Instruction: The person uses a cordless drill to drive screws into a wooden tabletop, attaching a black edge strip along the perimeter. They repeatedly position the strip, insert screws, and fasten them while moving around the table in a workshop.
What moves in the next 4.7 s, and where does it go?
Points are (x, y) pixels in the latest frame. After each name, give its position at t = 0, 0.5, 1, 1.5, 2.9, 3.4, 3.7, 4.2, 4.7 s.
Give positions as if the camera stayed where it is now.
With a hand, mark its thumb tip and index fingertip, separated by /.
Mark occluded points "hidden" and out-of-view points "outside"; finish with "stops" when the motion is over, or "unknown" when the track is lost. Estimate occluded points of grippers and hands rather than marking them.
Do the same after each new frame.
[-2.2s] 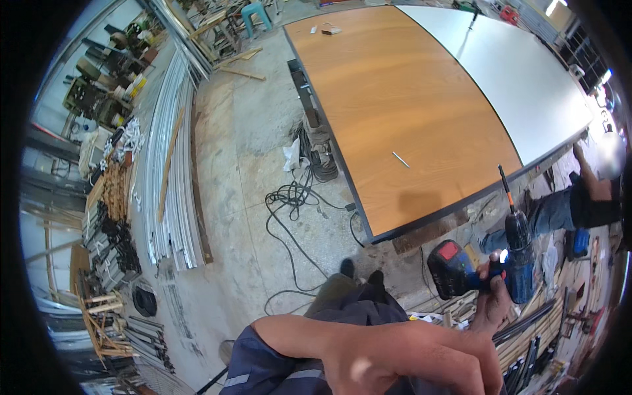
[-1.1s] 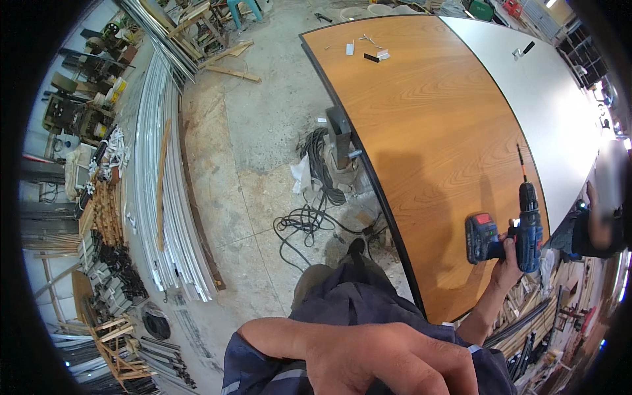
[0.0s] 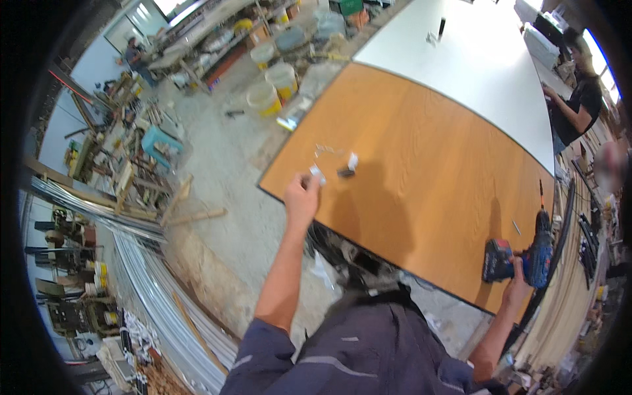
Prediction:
blue cordless drill: (531, 257) (530, 255) (530, 257) (532, 260) (447, 324) (421, 318) (434, 337) (434, 339) (445, 325)
silver-white angle bracket: (317, 175) (326, 174) (368, 200) (418, 241) stops
silver screw: (299, 186) (299, 186) (299, 186) (299, 186) hidden hidden hidden (407, 274) (422, 265)
left hand: (317, 177)/(313, 183) (319, 174)/(322, 174) (356, 196)/(363, 197) (352, 191)/(348, 188) (409, 245)/(411, 238) (394, 249)/(395, 244) (399, 261)/(401, 258) (402, 272)/(401, 265) (390, 266)/(392, 258)
right hand: (517, 258)/(524, 252) (515, 257)/(518, 256) (512, 258)/(517, 253) (514, 261)/(517, 258) (431, 337)/(445, 319) (418, 331)/(429, 320) (420, 350)/(438, 331) (419, 353)/(435, 333) (436, 342)/(445, 318)

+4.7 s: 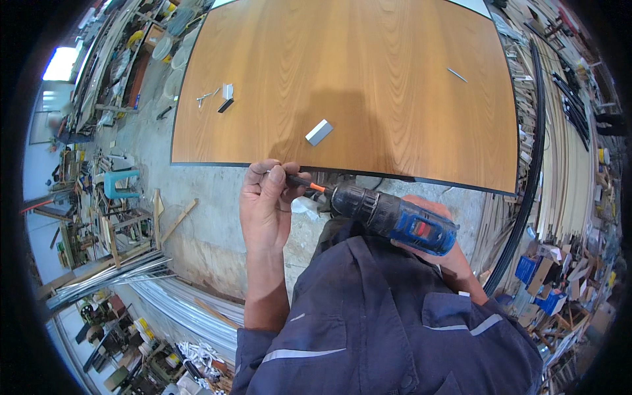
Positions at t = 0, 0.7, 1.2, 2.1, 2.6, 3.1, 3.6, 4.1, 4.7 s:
blue cordless drill: (397, 218) (451, 203) (465, 207) (475, 200) (473, 202) (469, 205) (468, 205) (468, 203) (468, 198)
silver-white angle bracket: (319, 132) (317, 132) (323, 119) (309, 119) (290, 152) (311, 183) (315, 188) (310, 186) (318, 176)
silver screw: (324, 153) (358, 138) (389, 138) (406, 131) (397, 140) (388, 148) (384, 153) (386, 150) (374, 153)
left hand: (273, 172)/(273, 163) (316, 136)/(300, 145) (319, 127)/(307, 124) (316, 135)/(297, 115) (302, 160)/(291, 148) (324, 185)/(306, 172) (326, 192)/(316, 183) (306, 190)/(314, 187) (318, 178)/(327, 177)
right hand: (395, 244)/(393, 210) (441, 227)/(444, 207) (454, 228)/(457, 206) (466, 221)/(469, 194) (463, 224)/(467, 198) (461, 229)/(463, 202) (460, 230)/(461, 203) (461, 227)/(462, 201) (461, 222)/(463, 196)

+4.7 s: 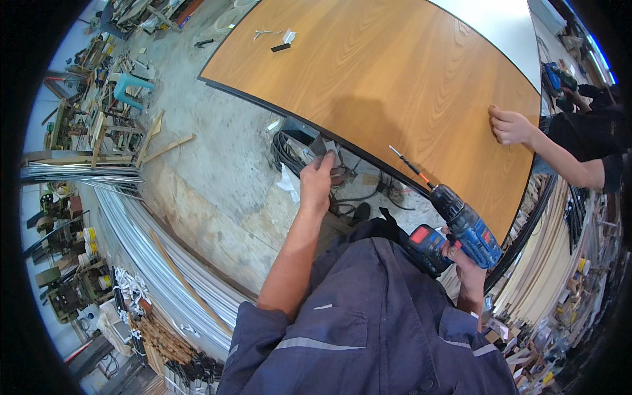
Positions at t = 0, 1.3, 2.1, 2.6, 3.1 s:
blue cordless drill: (461, 228) (425, 227) (433, 237) (430, 224) (409, 219)
silver-white angle bracket: (331, 150) (352, 158) (356, 161) (355, 162) (349, 166)
silver screw: (394, 150) (359, 158) (369, 165) (360, 162) (350, 160)
left hand: (330, 152)/(337, 156) (351, 161)/(355, 166) (355, 164)/(358, 170) (352, 164)/(357, 173) (346, 168)/(351, 176)
right hand: (447, 248)/(457, 224) (412, 255)/(422, 233) (419, 262)/(430, 242) (416, 251)/(429, 228) (398, 247)/(413, 231)

